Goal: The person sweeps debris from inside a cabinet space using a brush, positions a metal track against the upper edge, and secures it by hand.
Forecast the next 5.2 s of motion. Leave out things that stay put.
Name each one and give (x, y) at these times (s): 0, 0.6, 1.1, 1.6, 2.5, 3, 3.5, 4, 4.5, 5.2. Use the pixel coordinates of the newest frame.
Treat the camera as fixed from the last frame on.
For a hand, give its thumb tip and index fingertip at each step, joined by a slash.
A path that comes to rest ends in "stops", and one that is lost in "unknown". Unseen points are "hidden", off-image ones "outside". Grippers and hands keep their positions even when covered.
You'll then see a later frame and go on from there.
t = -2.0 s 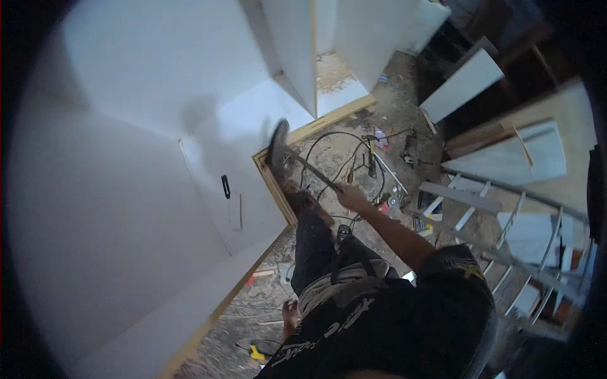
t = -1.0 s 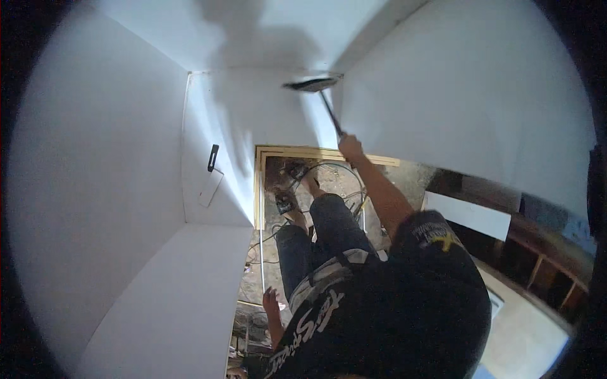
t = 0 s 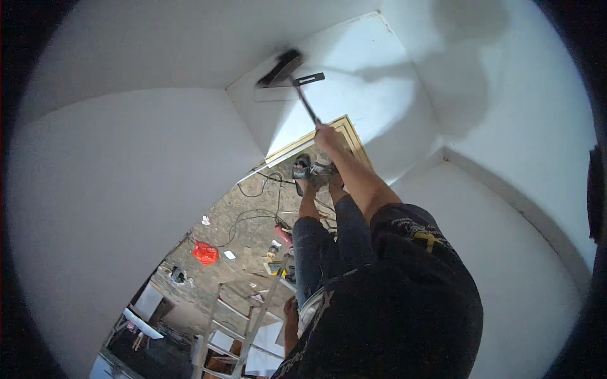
short-handled broom with black bristles: (294, 81) (291, 192) (292, 187) (339, 141) (333, 141) (332, 159) (324, 175) (320, 174) (331, 158) (376, 44)
small wooden board with one white face: (275, 94) (308, 152) (301, 166) (301, 166) (231, 239) (167, 282) (140, 286) (134, 277) (100, 272) hidden
left hand: (297, 300)/(295, 295) (314, 287)/(315, 283) (315, 274)/(315, 272) (306, 189)/(296, 178) (240, 254)/(245, 239) (170, 288)/(170, 271) (145, 294)/(140, 282) (140, 290)/(134, 278) (145, 274)/(144, 254) (129, 297)/(124, 304)
right hand: (318, 132)/(320, 126) (328, 216)/(332, 213) (342, 225)/(345, 228) (343, 216)/(351, 213) (350, 204)/(351, 206) (358, 186)/(364, 189) (348, 191)/(350, 193) (350, 199)/(350, 204) (337, 188)/(341, 191) (382, 78)/(384, 84)

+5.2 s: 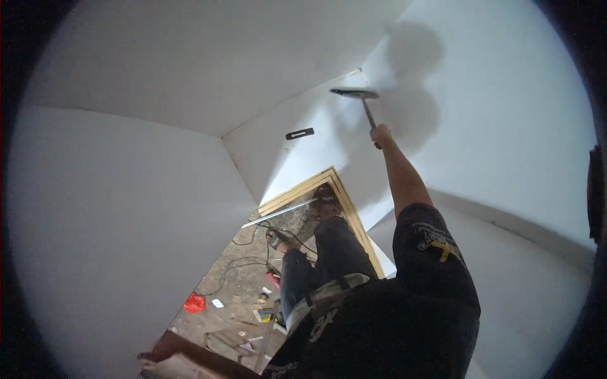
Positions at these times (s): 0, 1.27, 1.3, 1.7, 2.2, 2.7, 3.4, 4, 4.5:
short-handled broom with black bristles: (364, 102) (286, 246) (286, 245) (299, 126) (369, 106) (413, 191) (362, 231) (363, 86) (289, 121)
left hand: (138, 334)/(131, 342) (140, 320)/(127, 332) (138, 322)/(126, 334) (128, 331)/(126, 333) (131, 334)/(129, 340) (126, 327)/(123, 329) (113, 316)/(110, 316) (123, 332)/(126, 344) (129, 334)/(139, 362)
right hand: (369, 132)/(370, 136) (329, 251)/(325, 242) (332, 253)/(329, 245) (344, 149)/(343, 148) (401, 141)/(401, 135) (429, 224)/(427, 223) (378, 271)/(380, 271) (387, 120)/(390, 121) (296, 162)/(299, 160)

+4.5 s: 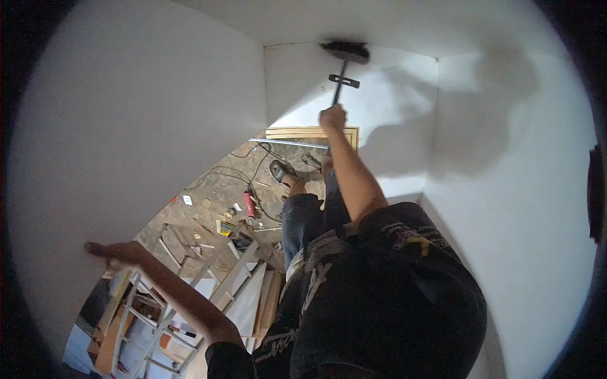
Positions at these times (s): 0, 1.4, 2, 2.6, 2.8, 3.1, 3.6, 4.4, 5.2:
short-handled broom with black bristles: (344, 66) (307, 104) (295, 148) (260, 73) (270, 142) (282, 161) (270, 74) (275, 65) (292, 124)
left hand: (88, 240)/(91, 264) (93, 224)/(78, 241) (92, 224)/(82, 241) (98, 223)/(90, 235) (92, 223)/(85, 235) (94, 219)/(86, 235) (94, 231)/(87, 242) (99, 229)/(89, 241) (93, 220)/(85, 230)
right hand: (327, 109)/(332, 108) (335, 144)/(339, 140) (345, 177)/(347, 175) (305, 80)/(305, 74) (325, 143)/(324, 138) (334, 136)/(335, 130) (317, 86)/(317, 80) (255, 101)/(263, 99) (341, 178)/(340, 169)

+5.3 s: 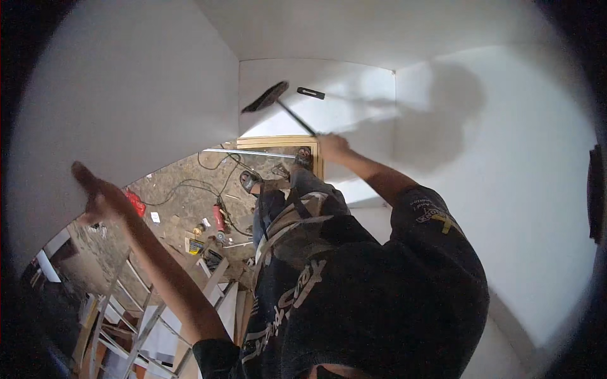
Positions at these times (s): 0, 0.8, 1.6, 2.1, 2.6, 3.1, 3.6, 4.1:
short-handled broom with black bristles: (281, 103) (394, 86) (366, 200) (301, 213) (380, 212) (386, 206) (323, 188) (311, 159)
left hand: (83, 158)/(66, 174) (67, 178)/(54, 195) (77, 161)/(47, 177) (90, 137)/(66, 152) (86, 134)/(52, 155) (107, 115)/(61, 136) (88, 134)/(57, 152) (94, 149)/(68, 158)
right hand: (326, 148)/(323, 143) (403, 114)/(404, 115) (344, 220)/(345, 221) (285, 253)/(289, 250) (356, 228)/(355, 231) (350, 204)/(349, 208) (291, 202)/(292, 201) (282, 194)/(287, 194)

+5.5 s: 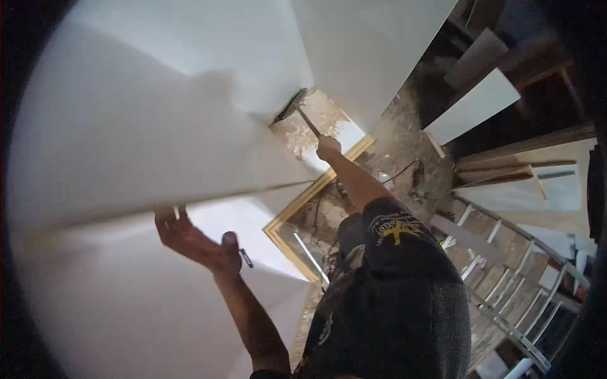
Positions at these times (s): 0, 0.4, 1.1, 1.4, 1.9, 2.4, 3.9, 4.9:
short-handled broom with black bristles: (300, 111) (313, 126) (296, 118) (353, 150) (321, 108) (348, 108) (356, 129) (280, 111)
left hand: (225, 227)/(168, 221) (201, 188)/(180, 207) (203, 200)/(178, 227) (213, 179)/(185, 201) (216, 174)/(177, 204) (219, 181)/(179, 214) (233, 201)/(221, 200) (211, 204)/(199, 217)
right hand: (326, 144)/(327, 140) (338, 166)/(339, 164) (323, 155)/(324, 148) (392, 196)/(388, 182) (370, 148)/(366, 139) (379, 150)/(375, 142) (385, 166)/(391, 170) (291, 144)/(295, 143)

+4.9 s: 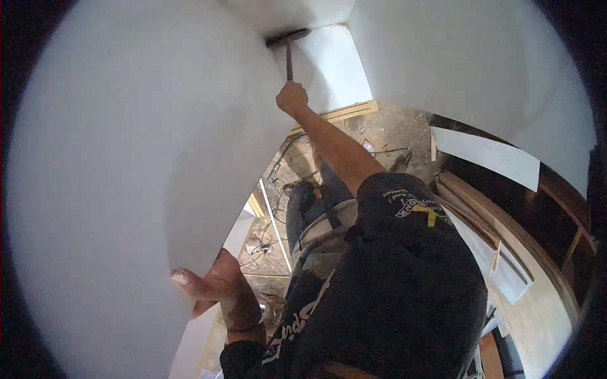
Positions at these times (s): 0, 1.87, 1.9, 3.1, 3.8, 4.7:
short-handled broom with black bristles: (288, 48) (311, 52) (308, 47) (341, 38) (371, 126) (340, 42)
left hand: (170, 264)/(154, 240) (229, 211)/(202, 233) (229, 210)/(202, 231) (190, 251)/(168, 232) (207, 205)/(157, 227) (198, 231)/(184, 256)
right hand: (286, 93)/(291, 93) (316, 98)/(322, 98) (307, 90)/(312, 90) (377, 79)/(378, 74) (389, 167)/(384, 172) (368, 94)/(373, 96)

